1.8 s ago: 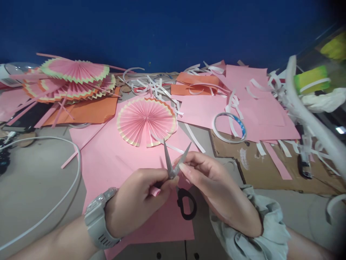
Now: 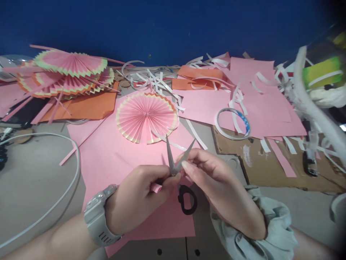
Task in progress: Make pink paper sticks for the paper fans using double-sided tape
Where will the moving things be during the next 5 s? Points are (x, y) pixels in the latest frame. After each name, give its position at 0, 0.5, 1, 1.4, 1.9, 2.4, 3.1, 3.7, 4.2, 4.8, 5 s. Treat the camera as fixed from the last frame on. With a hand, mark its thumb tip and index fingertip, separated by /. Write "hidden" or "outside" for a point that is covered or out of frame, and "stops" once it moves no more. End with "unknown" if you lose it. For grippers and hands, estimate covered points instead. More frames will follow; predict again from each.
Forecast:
black-handled scissors: (174, 173) (175, 175) (175, 179) (174, 177) (162, 165) (161, 164) (160, 160) (175, 141) (174, 143) (171, 138) (240, 85)
pink paper strip: (156, 188) (157, 189) (157, 191) (155, 190) (144, 181) (143, 179) (146, 176) (145, 181) hidden hidden hidden
left hand: (174, 177)/(159, 191) (171, 182)/(160, 193) (171, 184)/(158, 194) (173, 180)/(156, 192) (166, 167)/(154, 191) (166, 165)/(154, 189) (165, 163)/(155, 181) (163, 164)/(161, 178) (155, 155)/(153, 177) (151, 151)/(150, 176) (132, 147)/(149, 169)
right hand: (183, 162)/(180, 167) (183, 163)/(181, 169) (199, 141)/(198, 145) (217, 128)/(222, 144) (195, 147)/(187, 152) (191, 153)/(187, 151) (185, 161)/(184, 170) (185, 161)/(185, 175) (188, 158)/(193, 176) (192, 147)/(198, 170) (278, 93)/(260, 126)

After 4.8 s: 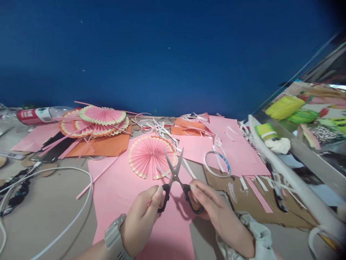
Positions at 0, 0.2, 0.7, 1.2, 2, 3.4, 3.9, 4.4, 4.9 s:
black-handled scissors: (175, 177) (213, 147) (214, 143) stops
pink paper strip: hidden hidden (151, 244) (157, 215) (148, 193) (152, 183) (193, 178) (194, 169) (171, 170)
left hand: (162, 188)/(160, 209) (150, 184)/(160, 203) (119, 168)/(144, 191) (146, 186)/(171, 178) (108, 164)/(141, 156) (158, 184)/(164, 181) (170, 198)/(174, 217) (172, 205)/(174, 219) (168, 200)/(174, 207)
right hand: (190, 186)/(196, 205) (230, 156)/(229, 173) (223, 141)/(227, 150) (160, 218)/(165, 230) (175, 199)/(179, 210) (171, 209)/(173, 224) (175, 198)/(177, 198) (189, 191)/(191, 194) (181, 203)/(172, 194)

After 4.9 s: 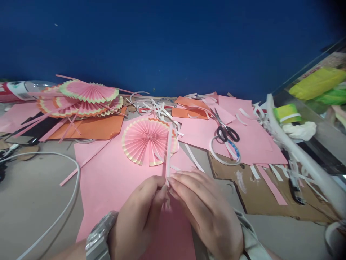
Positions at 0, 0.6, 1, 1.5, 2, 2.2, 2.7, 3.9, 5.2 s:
pink paper strip: (169, 155) (151, 158) (156, 164) (152, 209) (194, 170) (186, 164) (189, 157) (172, 158) (212, 173)
white tape backing strip: hidden hidden hidden (225, 143) (230, 126) (232, 119) stops
left hand: (164, 190)/(171, 198) (158, 195)/(170, 198) (164, 198)/(171, 201) (91, 237)/outside (149, 199)/(150, 219) (168, 198)/(167, 217) (169, 202)/(172, 225) (167, 214)/(168, 219) (168, 200)/(174, 190)
right hand: (180, 194)/(169, 183) (178, 190)/(169, 185) (177, 190)/(171, 188) (259, 133)/(252, 135) (199, 179)/(186, 166) (176, 185)/(171, 191) (180, 191)/(181, 210) (184, 205)/(187, 211) (180, 188)/(174, 189)

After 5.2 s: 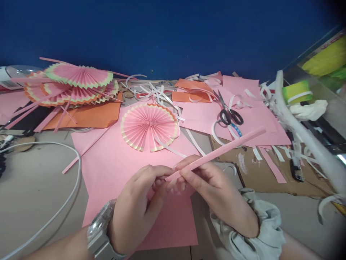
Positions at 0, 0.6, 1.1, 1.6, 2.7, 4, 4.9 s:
pink paper strip: (215, 154) (220, 162) (219, 159) (210, 154) (202, 152) (196, 151) (198, 155)
left hand: (170, 182)/(176, 173) (170, 195)/(180, 190) (169, 181)/(178, 188) (168, 185)/(179, 191) (165, 177)/(166, 193) (169, 180)/(166, 197) (171, 186)/(170, 206)
right hand: (182, 170)/(176, 172) (184, 170)/(182, 179) (177, 175)/(176, 178) (181, 171)/(183, 177) (192, 158)/(195, 164) (203, 144)/(205, 148) (217, 133)/(223, 139)

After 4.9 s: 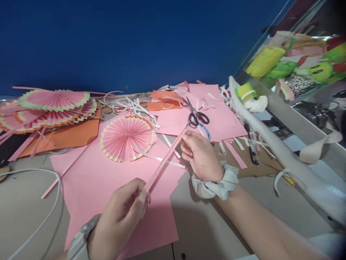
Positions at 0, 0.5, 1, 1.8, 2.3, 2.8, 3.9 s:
pink paper strip: (167, 158) (157, 170) (162, 178) (147, 197) (143, 196) (144, 198) (146, 188)
left hand: (145, 189)/(146, 208) (135, 201)/(134, 222) (113, 217)/(126, 223) (156, 166)/(162, 185) (154, 166)/(163, 183) (154, 166)/(162, 183) (157, 166)/(160, 185)
right hand: (181, 136)/(186, 141) (177, 137)/(180, 143) (181, 137)/(184, 142) (163, 153)/(163, 160) (157, 163)/(159, 168) (157, 163)/(158, 168) (160, 162)/(159, 170)

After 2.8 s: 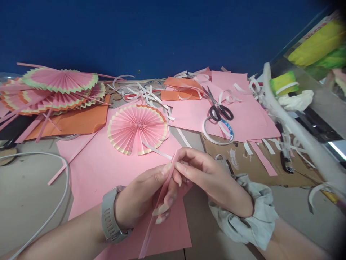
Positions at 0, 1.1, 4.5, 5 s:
pink paper strip: (159, 202) (160, 190) (170, 180) (171, 180)
left hand: (170, 165)/(182, 187) (173, 164)/(177, 188) (175, 172)/(182, 188) (175, 172)/(183, 188)

